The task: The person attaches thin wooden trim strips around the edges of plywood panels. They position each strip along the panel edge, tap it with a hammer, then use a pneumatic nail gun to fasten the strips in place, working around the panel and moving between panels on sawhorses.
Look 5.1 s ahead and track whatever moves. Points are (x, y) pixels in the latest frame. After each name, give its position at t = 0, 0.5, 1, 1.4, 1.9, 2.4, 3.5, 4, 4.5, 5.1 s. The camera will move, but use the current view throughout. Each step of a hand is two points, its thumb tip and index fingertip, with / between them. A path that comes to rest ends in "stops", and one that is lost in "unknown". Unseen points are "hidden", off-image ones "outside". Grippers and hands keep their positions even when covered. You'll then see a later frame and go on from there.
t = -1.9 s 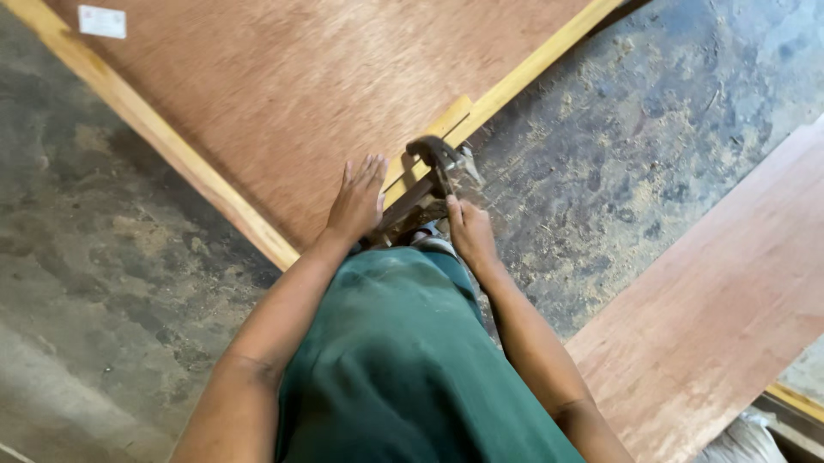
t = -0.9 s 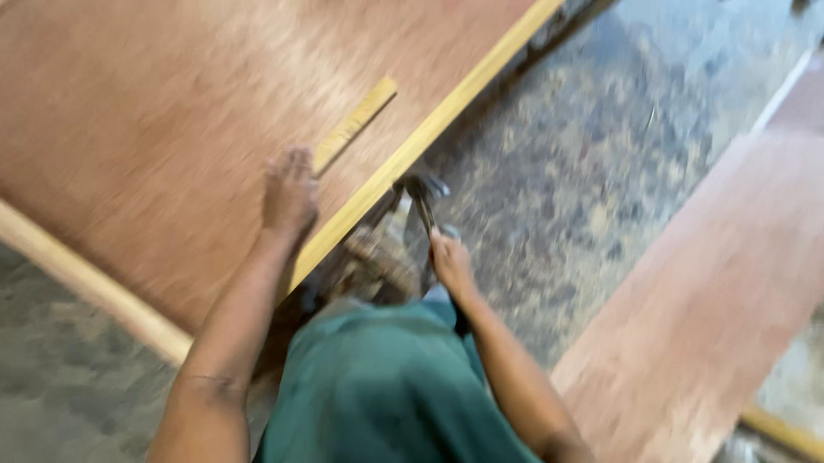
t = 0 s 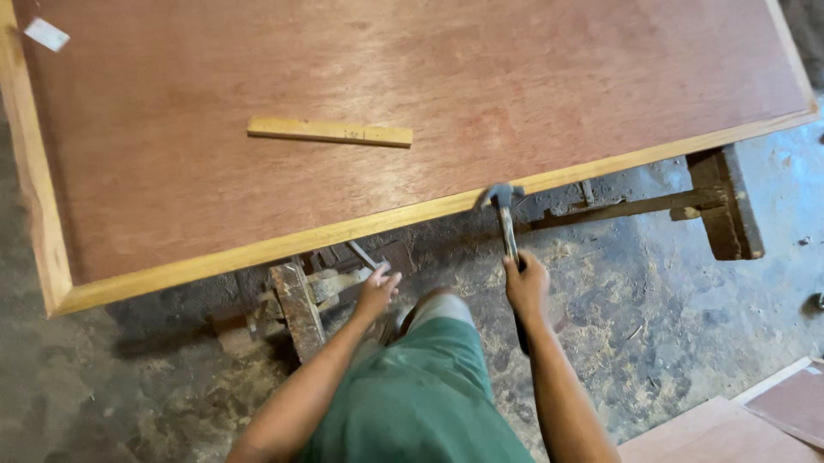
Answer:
claw hammer with black grip: (512, 255) (475, 119) (483, 120) stops
left hand: (404, 271)/(391, 258) (381, 215)/(365, 211) (380, 209)/(371, 209) (386, 204)/(371, 204) (392, 210)/(381, 210) (350, 229)/(341, 245) (221, 238)/(207, 252) (187, 252)/(187, 278) (172, 251)/(165, 273) (447, 206)/(437, 212)
right hand: (506, 257)/(512, 259) (475, 127)/(482, 121) (388, 195)/(390, 159) (389, 184)/(392, 155) (381, 158)/(389, 131) (397, 147)/(402, 124) (250, 236)/(245, 190) (265, 234)/(257, 190) (240, 237)/(225, 189) (501, 164)/(510, 135)

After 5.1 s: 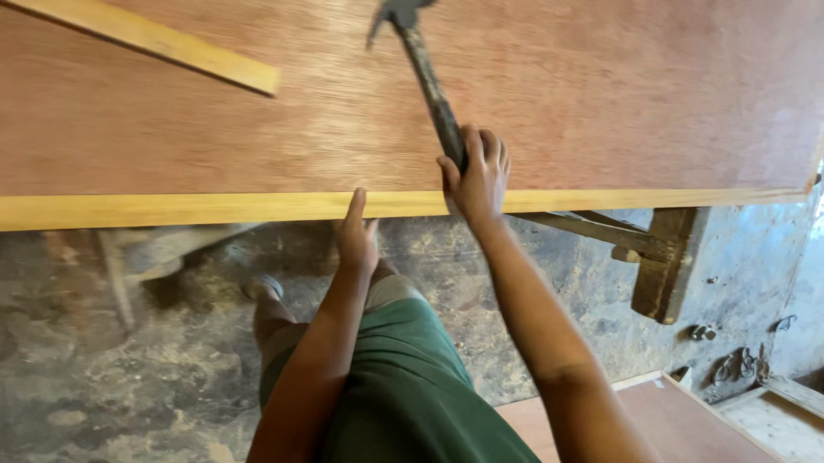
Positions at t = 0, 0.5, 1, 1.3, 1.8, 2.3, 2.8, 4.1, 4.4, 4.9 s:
claw hammer with black grip: (433, 93) (489, 76) stops
left hand: (359, 190)/(350, 186) (427, 197)/(413, 181) (416, 191)/(401, 188) (527, 196)/(518, 189) (527, 182)/(516, 175) (519, 187)/(500, 180) (497, 181)/(475, 177) (571, 190)/(552, 186) (567, 189)/(556, 187) (608, 144)/(597, 118)
right hand: (443, 157)/(465, 123) (473, 131)/(517, 90) (476, 129)/(516, 95) (541, 145)/(557, 126) (549, 148)/(581, 114) (550, 143)/(581, 108) (519, 140)/(550, 104) (633, 148)/(663, 124) (628, 149)/(657, 124) (632, 150)/(657, 124)

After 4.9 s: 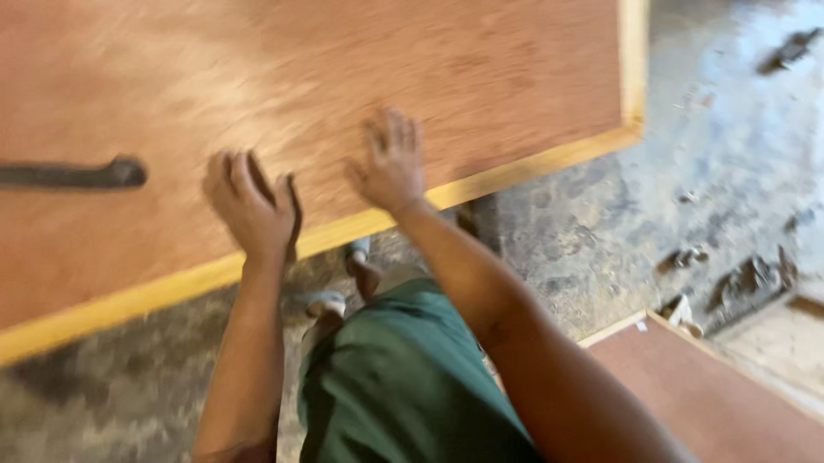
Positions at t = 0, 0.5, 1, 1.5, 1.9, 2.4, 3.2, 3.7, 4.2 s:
claw hammer with black grip: (26, 174) (26, 174) (26, 174) (26, 174) (26, 174) (26, 174) (34, 176) (314, 256) (306, 260)
left hand: (283, 174)/(243, 152) (287, 180)/(253, 156) (277, 184)/(244, 159) (263, 182)/(229, 161) (280, 167)/(245, 140) (173, 261)/(160, 276) (215, 234)/(204, 246) (213, 230)/(210, 231) (208, 227)/(198, 230)
right hand: (343, 162)/(366, 120) (463, 122)/(497, 98) (461, 120)/(492, 95) (557, 107)/(612, 120) (544, 102)/(597, 101) (468, 102)/(517, 64) (130, 167)/(143, 156) (357, 251)/(380, 274) (342, 248)/(369, 263)

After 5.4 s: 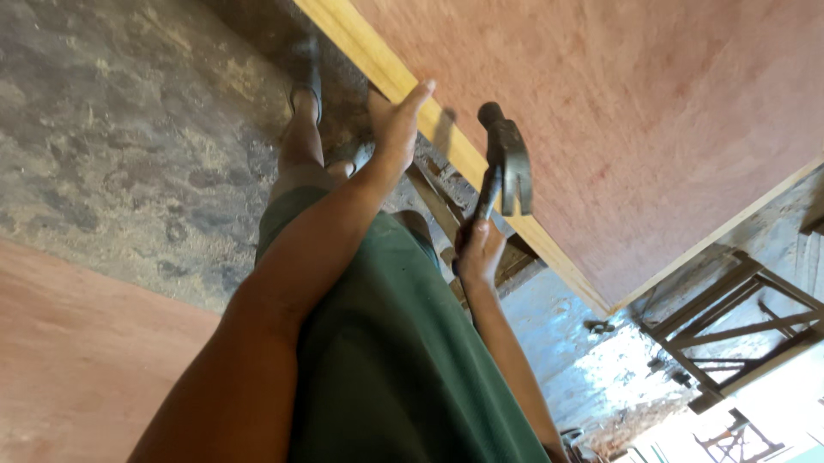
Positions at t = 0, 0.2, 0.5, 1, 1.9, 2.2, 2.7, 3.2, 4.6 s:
claw hammer with black grip: (487, 203) (464, 192) (486, 218) (462, 195) (506, 161) (639, 156) (750, 193) (758, 200) (741, 215)
left hand: (429, 83)/(407, 62) (429, 85)/(408, 65) (427, 85)/(406, 63) (408, 73)/(377, 61) outside outside (710, 107)/(752, 72) (739, 149)/(778, 123) (727, 152)/(769, 128)
right hand: (478, 217)/(462, 231) (466, 206)/(452, 231) (482, 227)/(461, 246) (457, 204)/(446, 224) (490, 172)/(468, 192) (616, 164)/(583, 164) (726, 196)/(697, 189) (733, 197)/(708, 194) (714, 212)/(685, 211)

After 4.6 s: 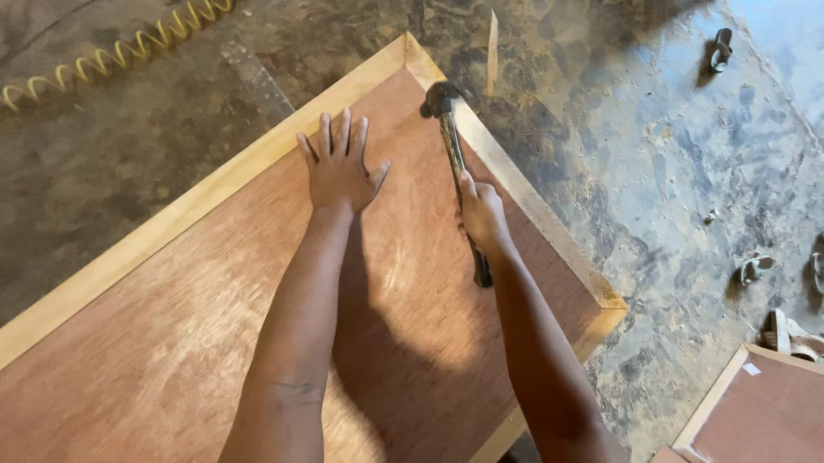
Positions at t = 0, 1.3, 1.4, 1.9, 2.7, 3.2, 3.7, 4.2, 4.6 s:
claw hammer with black grip: (461, 177) (534, 308) (492, 307) outside outside hidden hidden hidden hidden
left hand: (389, 166)/(362, 119) (375, 185)/(345, 140) (358, 212)/(328, 173) (164, 461)/outside outside outside outside unknown
right hand: (466, 174)/(461, 208) (529, 288)/(516, 320) (506, 280)/(494, 311) (300, 308)/(319, 335) outside outside outside outside outside

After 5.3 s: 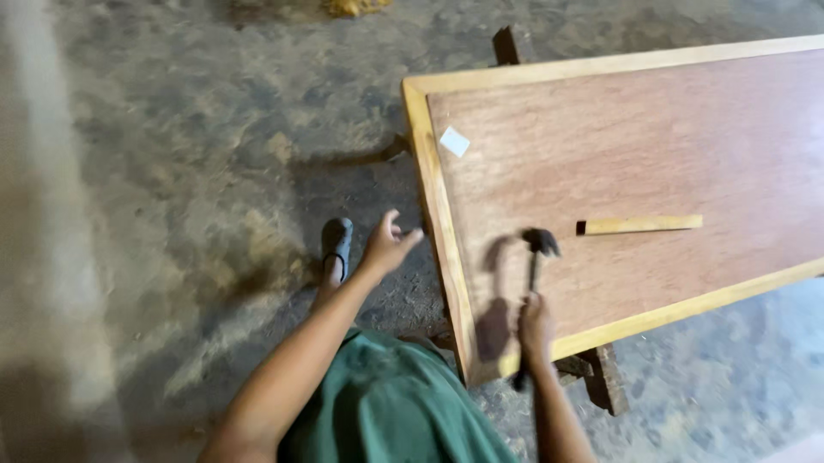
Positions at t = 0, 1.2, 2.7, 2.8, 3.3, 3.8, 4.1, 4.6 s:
claw hammer with black grip: (530, 302) (450, 128) (472, 170) (468, 182) (524, 200) (559, 178) (559, 178) hidden
left hand: (426, 231)/(396, 206) (449, 140)/(433, 138) (439, 112)/(434, 119) (439, 105)/(432, 109) (410, 129)/(379, 125) (247, 67)/(241, 81) outside/(161, 14) outside
right hand: (529, 292)/(521, 297) (466, 171)/(465, 187) (471, 184)/(466, 201) (468, 193)/(464, 211) (517, 192)/(532, 209) (442, 43)/(451, 39) outside outside

